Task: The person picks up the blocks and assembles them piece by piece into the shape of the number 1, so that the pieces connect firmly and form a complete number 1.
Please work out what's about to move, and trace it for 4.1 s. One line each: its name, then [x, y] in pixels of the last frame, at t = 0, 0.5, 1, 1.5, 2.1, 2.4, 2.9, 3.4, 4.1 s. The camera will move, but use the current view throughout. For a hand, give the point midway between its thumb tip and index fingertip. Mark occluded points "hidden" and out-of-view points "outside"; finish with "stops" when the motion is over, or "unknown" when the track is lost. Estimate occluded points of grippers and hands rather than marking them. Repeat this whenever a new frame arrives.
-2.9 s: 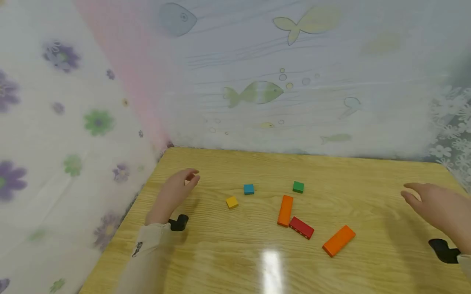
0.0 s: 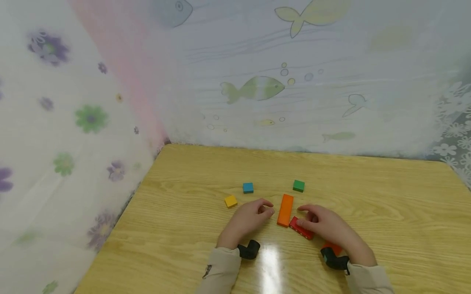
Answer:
long orange block: [286, 210] [286, 210] [286, 210] [286, 209] [284, 209] [284, 209] [282, 213] [281, 221] [282, 229]
red block: [301, 229] [301, 229] [301, 227] [301, 222] [302, 222] [299, 220] [303, 206] [299, 203] [288, 208]
left hand: [272, 208] [280, 215] [282, 214] [282, 214] [276, 213] [275, 214] [270, 216] [268, 224] [268, 227]
right hand: [294, 215] [291, 218] [290, 221] [291, 217] [294, 223] [292, 217] [297, 203] [294, 199] [284, 204]

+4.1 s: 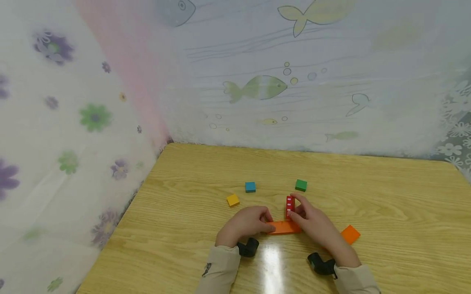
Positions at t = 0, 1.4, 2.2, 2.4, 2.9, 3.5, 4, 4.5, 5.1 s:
red block: [291, 207] [287, 216] stops
right hand: [286, 203] [280, 215] unknown

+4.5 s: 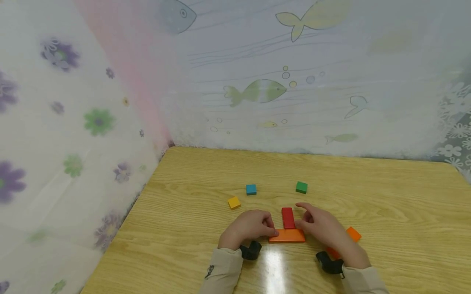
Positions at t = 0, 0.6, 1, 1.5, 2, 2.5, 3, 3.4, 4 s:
long orange block: [347, 240] [347, 240] [347, 240] [347, 240] [345, 243] [341, 242] [340, 241] [333, 235] [318, 223]
right hand: [292, 213] [307, 208] [327, 209] [344, 217] [347, 226] [337, 227] [332, 226] [325, 220] [310, 208]

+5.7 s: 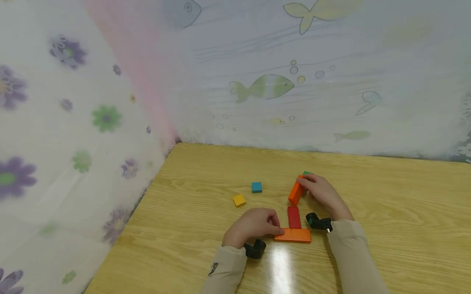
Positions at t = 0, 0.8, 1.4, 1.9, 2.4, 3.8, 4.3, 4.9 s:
right hand: [296, 179] [296, 177] [294, 181] [294, 182] [294, 183] [303, 177] [310, 172] [308, 173]

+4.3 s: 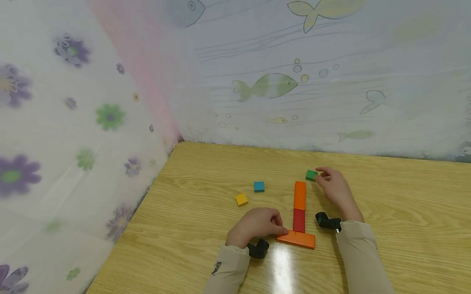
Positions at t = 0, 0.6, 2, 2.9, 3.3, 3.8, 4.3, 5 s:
small green block: [311, 176] [311, 175] [307, 178] [303, 177] stops
right hand: [313, 172] [310, 174] [307, 173] [304, 174] stops

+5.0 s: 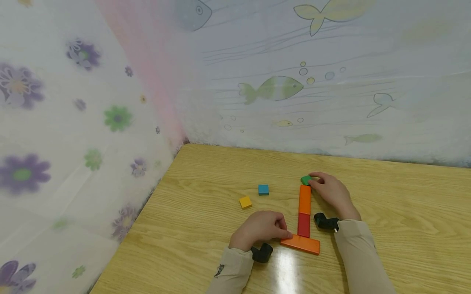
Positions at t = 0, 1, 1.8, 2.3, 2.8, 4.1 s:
left hand: [286, 234] [287, 231] [286, 225] [283, 221] [281, 218] [258, 197]

